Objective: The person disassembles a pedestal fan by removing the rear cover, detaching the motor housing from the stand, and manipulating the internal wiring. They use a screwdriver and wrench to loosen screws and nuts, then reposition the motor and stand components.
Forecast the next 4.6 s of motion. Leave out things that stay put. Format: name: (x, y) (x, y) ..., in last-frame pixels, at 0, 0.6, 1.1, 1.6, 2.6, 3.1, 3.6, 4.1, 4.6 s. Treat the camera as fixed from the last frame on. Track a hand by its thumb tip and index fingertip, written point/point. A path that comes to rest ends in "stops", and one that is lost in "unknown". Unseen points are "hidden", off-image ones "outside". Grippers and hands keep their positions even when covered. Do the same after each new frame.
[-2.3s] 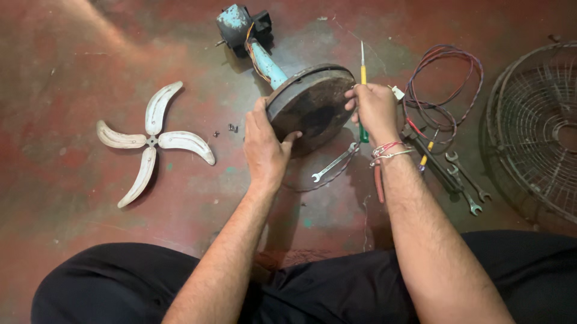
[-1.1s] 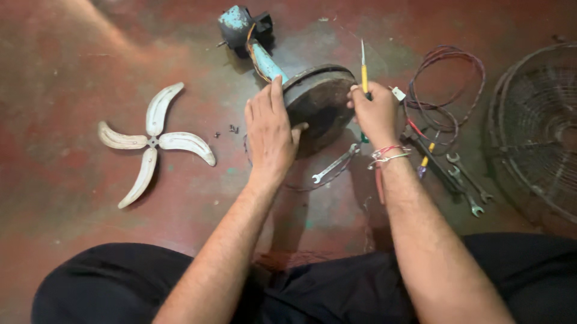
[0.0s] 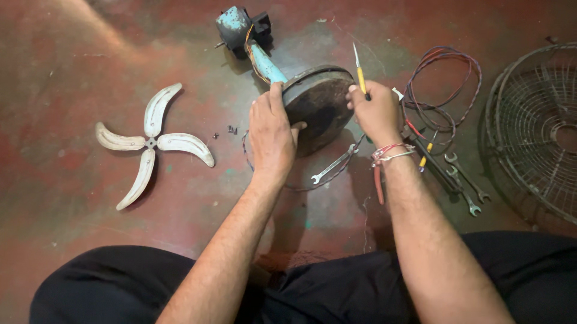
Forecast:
green and yellow screwdriver: (362, 88) (364, 90) (361, 89) (366, 85) (372, 88) (367, 91) (368, 91) (374, 91) (374, 93)
right hand: (353, 87)/(351, 97) (352, 84)/(347, 96) (352, 87)/(347, 99) (352, 84)/(358, 90) (347, 91)/(359, 88) (350, 93)/(355, 84) (350, 93)/(355, 86) (348, 90)/(356, 92) (347, 95)/(361, 85)

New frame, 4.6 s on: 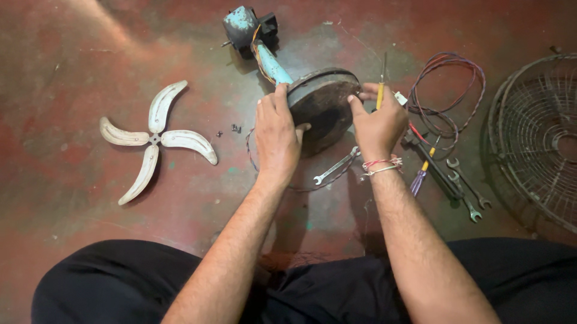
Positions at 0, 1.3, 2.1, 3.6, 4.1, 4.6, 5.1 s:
green and yellow screwdriver: (380, 97) (387, 97) (382, 101) (283, 234) (332, 205) (369, 192) (366, 211)
round rusty base cover plate: (321, 113) (321, 114) (321, 115) (324, 118) (323, 121) (321, 120) (322, 125)
blue fan stand with motor: (274, 67) (275, 67) (276, 69) (282, 78) stops
left hand: (305, 130)/(284, 83) (305, 129)/(285, 83) (307, 129)/(285, 83) (276, 187)/(269, 174) (284, 170)/(271, 163) (279, 161)/(270, 157) (280, 159)/(273, 157)
right hand: (353, 98)/(367, 88) (357, 95)/(364, 95) (359, 97)/(362, 94) (304, 206)/(306, 200) (335, 179)/(339, 178) (368, 171)/(384, 160) (355, 145)/(381, 126)

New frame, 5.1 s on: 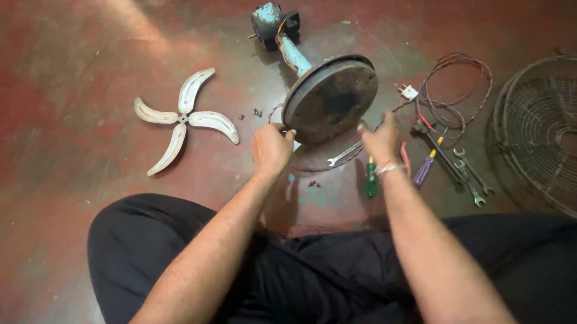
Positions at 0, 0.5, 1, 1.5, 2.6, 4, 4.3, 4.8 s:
round rusty base cover plate: (332, 103) (332, 107) (357, 118) (394, 125) (455, 76) (221, 148) (214, 141) (200, 126)
left hand: (293, 130)/(286, 129) (296, 133)/(288, 137) (315, 139)/(308, 140) (347, 157)/(336, 129) (348, 135)/(342, 129) (200, 148)/(193, 150) (202, 142)/(196, 144) (205, 138)/(192, 138)
right hand: (361, 127)/(385, 110) (368, 99)/(376, 83) (424, 82)/(406, 86) (444, 106)/(442, 99) (521, 101)/(506, 80) (256, 154)/(257, 146) (248, 151)/(252, 145) (226, 143)/(234, 132)

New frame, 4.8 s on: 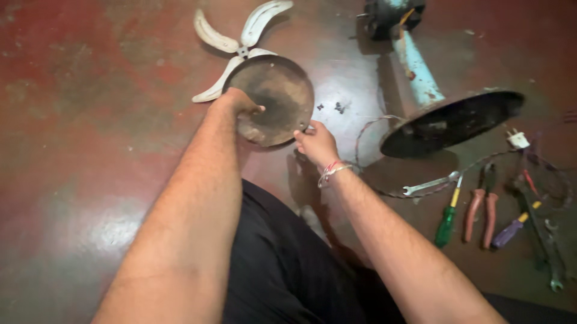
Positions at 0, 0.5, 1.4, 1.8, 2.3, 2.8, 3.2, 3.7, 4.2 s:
green and yellow screwdriver: (450, 212) (450, 212) (450, 212) (450, 212) (450, 212) (442, 207) (494, 158) (505, 162) (481, 146)
blue fan stand with motor: (422, 79) (422, 79) (420, 70) (422, 70) (426, 70) stops
left hand: (264, 112)/(246, 105) (349, 121)/(337, 82) (421, 130)/(428, 105) (428, 124)/(433, 105) stops
right hand: (296, 132)/(306, 120) (377, 171)/(377, 155) (476, 152)/(490, 138) (470, 147)/(477, 139) (468, 149)/(479, 122) (434, 205)/(455, 199) (502, 176)/(498, 163) (501, 171)/(508, 170) (473, 145)/(466, 137)

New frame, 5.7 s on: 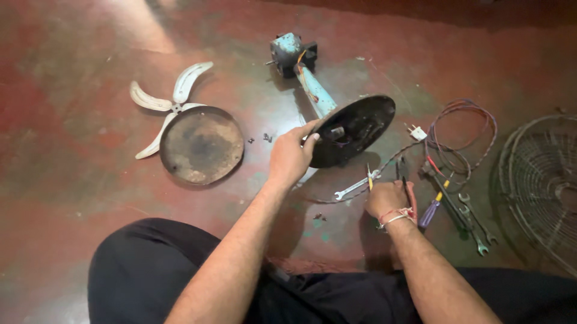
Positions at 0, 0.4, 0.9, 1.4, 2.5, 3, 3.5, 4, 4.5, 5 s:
green and yellow screwdriver: (371, 186) (377, 206) stops
left hand: (317, 135)/(320, 118) (312, 128)/(310, 121) (306, 136)/(306, 130) (307, 135)/(310, 133) (306, 135)/(309, 129) (307, 135)/(307, 133) (305, 142)/(310, 134) (299, 144)/(311, 132) (300, 144)/(311, 133) (306, 130)/(304, 131)
right hand: (372, 197)/(377, 195) (380, 132)/(385, 129) (358, 81)/(358, 78) (363, 131)/(362, 129) (344, 144)/(344, 138) (348, 151)/(351, 140) (346, 151)/(349, 130) (344, 149)/(352, 139) (352, 136)/(349, 127) (382, 124)/(383, 118)

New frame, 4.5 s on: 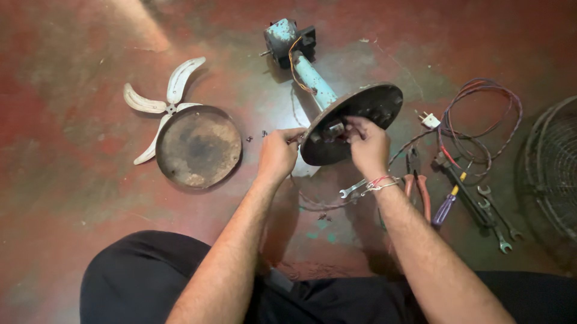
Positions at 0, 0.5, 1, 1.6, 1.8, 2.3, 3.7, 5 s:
blue fan stand with motor: (318, 88) (319, 91) (319, 91) (334, 104) (337, 105) (343, 110) (333, 68) (333, 77)
left hand: (293, 142)/(305, 129) (299, 126)/(298, 128) (296, 116)/(296, 119) (324, 92)/(329, 100) (333, 92)/(335, 97) (337, 100)/(338, 106) (327, 91)/(312, 54) (309, 106)/(309, 74)
right hand: (350, 129)/(347, 119) (380, 117)/(380, 110) (332, 63)/(341, 53) (309, 73)/(322, 56) (306, 85)/(322, 91) (317, 91)/(329, 92) (317, 52)/(327, 44) (315, 80)/(324, 78)

